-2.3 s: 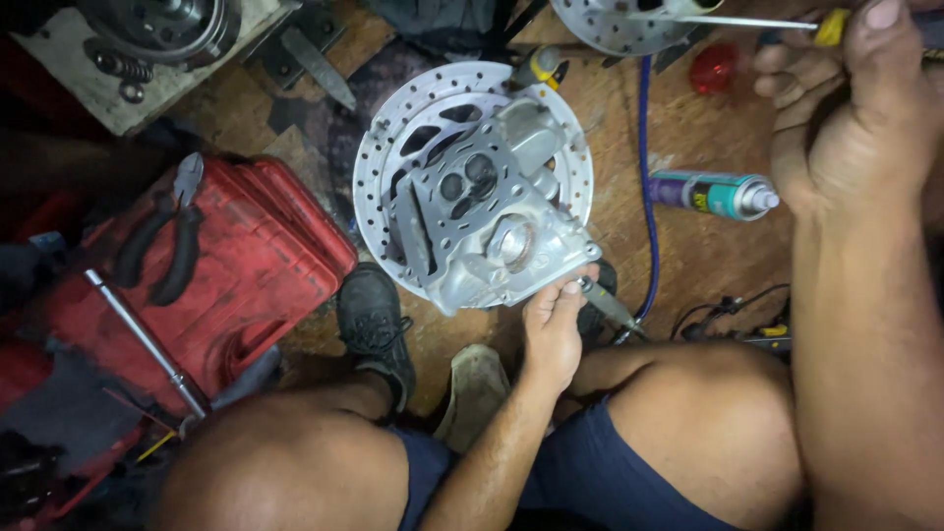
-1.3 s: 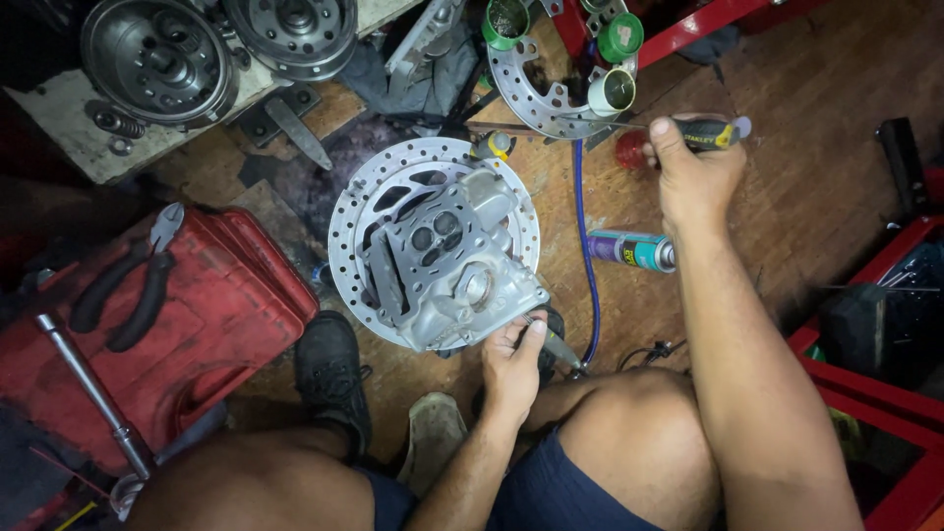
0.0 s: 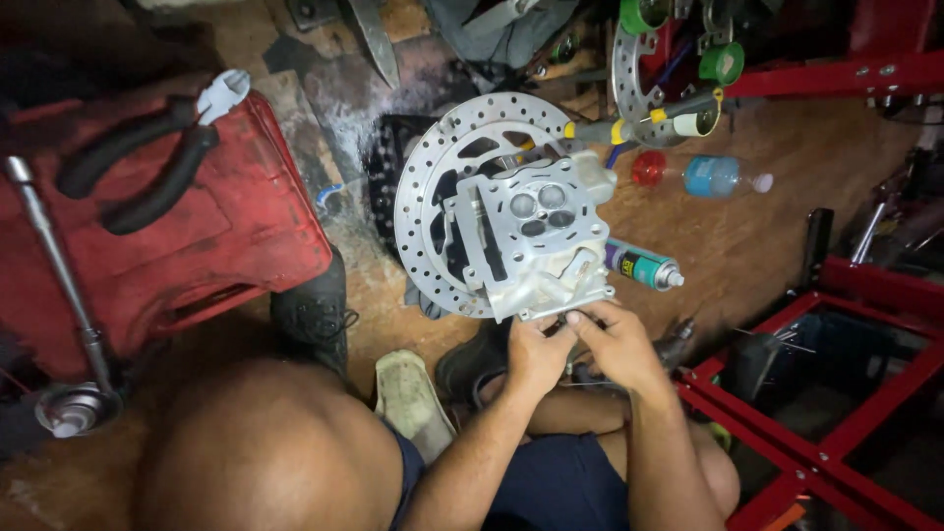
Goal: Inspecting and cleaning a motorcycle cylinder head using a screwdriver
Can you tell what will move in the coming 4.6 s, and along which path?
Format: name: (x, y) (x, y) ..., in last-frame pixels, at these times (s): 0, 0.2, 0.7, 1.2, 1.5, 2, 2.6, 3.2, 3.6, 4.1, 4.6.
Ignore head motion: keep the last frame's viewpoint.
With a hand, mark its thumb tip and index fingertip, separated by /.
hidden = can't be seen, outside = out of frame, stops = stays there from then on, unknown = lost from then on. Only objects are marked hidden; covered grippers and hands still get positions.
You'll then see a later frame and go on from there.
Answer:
left hand: (589, 307)/(576, 296) (590, 313)/(584, 308) (575, 324)/(578, 330) (570, 320)/(577, 318) (578, 314)/(581, 318) (578, 322)/(580, 322) (570, 326)/(579, 326) (576, 318)/(580, 321) (578, 318)/(577, 319) (581, 314)/(581, 319) (585, 323)/(580, 312)
right hand: (572, 311)/(567, 313) (560, 317)/(563, 317) (550, 315)/(577, 285) (547, 313)/(565, 278) (558, 311)/(564, 310) (547, 312)/(565, 285) (551, 316)/(563, 299) (550, 324)/(556, 323) (548, 319)/(552, 329) (557, 310)/(560, 305) (585, 336)/(594, 291)

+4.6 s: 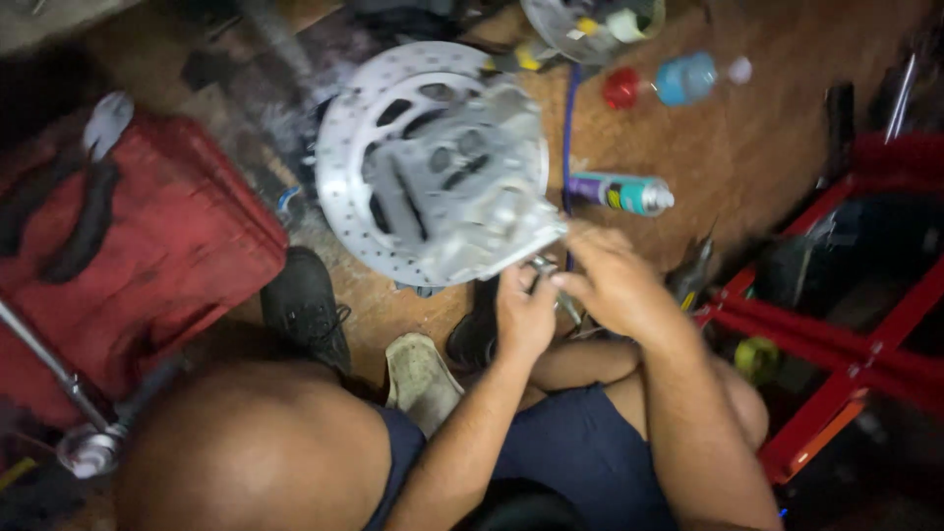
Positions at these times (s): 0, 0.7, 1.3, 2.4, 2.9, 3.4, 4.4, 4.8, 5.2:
long grey and yellow screwdriver-like tool: (555, 286) (486, 266) (544, 282) (544, 288) (541, 288) (551, 291) (543, 301) stops
silver motorcycle cylinder head: (469, 184) (469, 184) (469, 184) (469, 184) (469, 184) (469, 184) (469, 184) (478, 193) (486, 196)
left hand: (556, 268)/(552, 257) (451, 267)/(441, 271) (526, 273)/(506, 252) (517, 258)/(504, 252) (517, 259)/(504, 252) (522, 256)/(514, 251) (514, 350)/(510, 328) (479, 272)/(461, 163) (478, 267)/(455, 179)
right hand: (552, 280)/(553, 232) (678, 251)/(690, 249) (673, 249)/(663, 254) (716, 261)/(708, 256) unknown

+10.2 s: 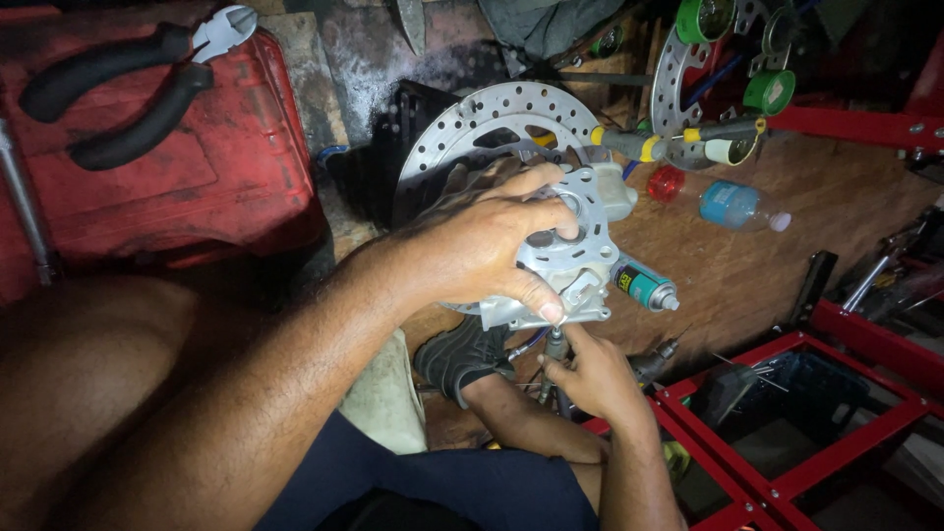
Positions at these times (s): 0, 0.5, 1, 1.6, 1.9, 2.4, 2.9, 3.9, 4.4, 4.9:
left hand: (549, 326)/(567, 247) (551, 325)/(568, 247) (550, 326)/(569, 244) (549, 324)/(568, 246) (549, 323)/(568, 243) (548, 323)/(569, 244) (551, 324)/(569, 245) (550, 323)/(572, 243) (568, 323)/(575, 239) (564, 322)/(573, 244)
right hand: (545, 362)/(556, 327) (547, 362)/(554, 322) (547, 361)/(556, 330) (546, 362)/(555, 326) (546, 362)/(559, 334) (544, 362)/(562, 340) (546, 362)/(561, 339) (546, 363)/(564, 346) stops

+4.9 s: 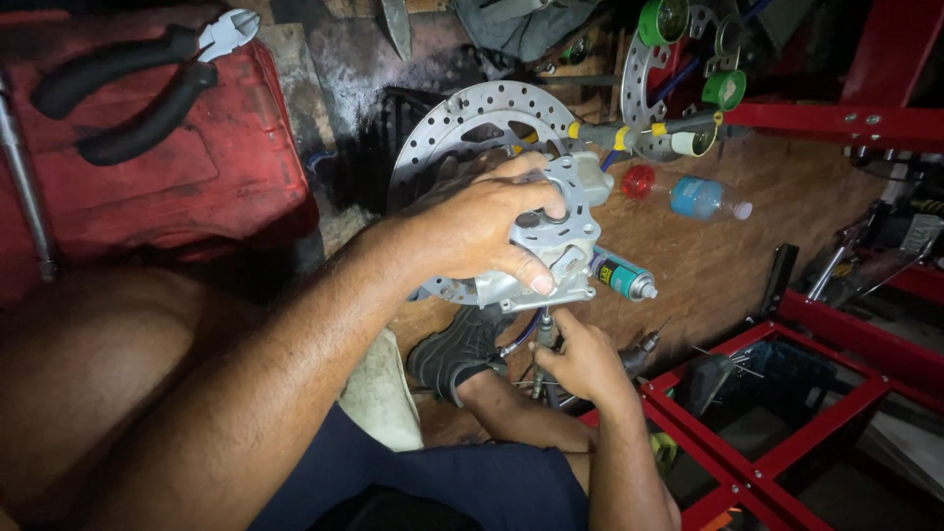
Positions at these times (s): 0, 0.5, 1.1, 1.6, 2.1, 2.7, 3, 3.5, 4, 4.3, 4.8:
silver motorcycle cylinder head: (538, 229) (539, 228) (538, 228) (539, 228) (537, 227) (538, 227) (539, 227) (538, 225) (555, 237) (551, 243) (555, 251)
left hand: (553, 294)/(557, 225) (553, 295)/(558, 223) (554, 294)/(559, 221) (557, 294)/(561, 219) (558, 292)/(560, 219) (557, 291)/(560, 217) (556, 292)/(561, 217) (553, 290)/(560, 218) (552, 295)/(567, 225) (524, 278)/(553, 213) (539, 273)/(554, 197)
right hand: (534, 349)/(552, 333) (533, 353)/(553, 335) (534, 353)/(553, 336) (534, 353)/(553, 337) (533, 353)/(553, 337) (534, 353)/(553, 335) (535, 353)/(553, 336) (534, 351)/(552, 335) (535, 352)/(552, 334) (534, 347)/(550, 331) (532, 334)/(536, 317)

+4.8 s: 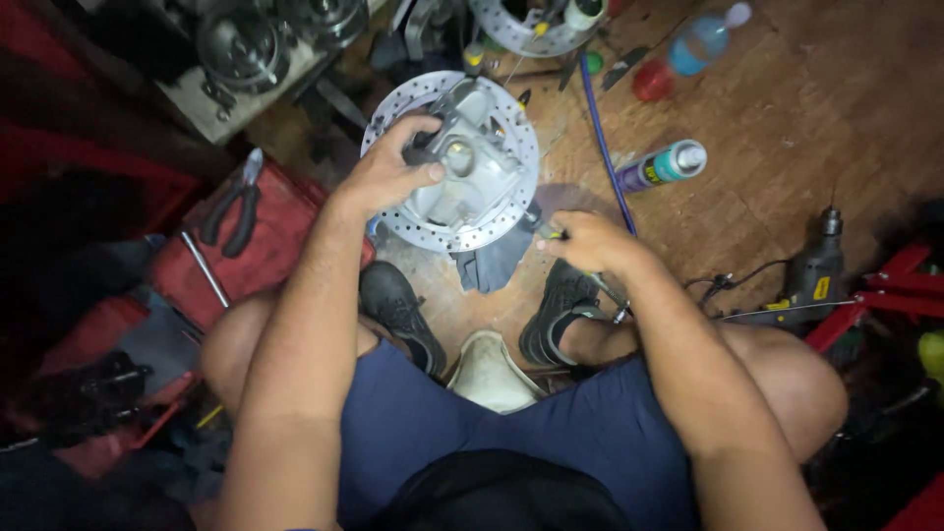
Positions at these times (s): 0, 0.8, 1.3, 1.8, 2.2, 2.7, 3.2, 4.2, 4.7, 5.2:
silver motorcycle cylinder head: (460, 155) (459, 151) (435, 135) stops
left hand: (445, 173)/(438, 123) (456, 169)/(441, 124) (435, 195)/(438, 132) stops
right hand: (538, 243)/(550, 233) (539, 237)/(548, 220) (560, 250)/(569, 237) (590, 263)/(593, 257) (591, 268)/(603, 257) (591, 270)/(606, 264) (588, 269)/(603, 264) (588, 265)/(600, 259) (580, 265)/(592, 249) (580, 267)/(594, 255)

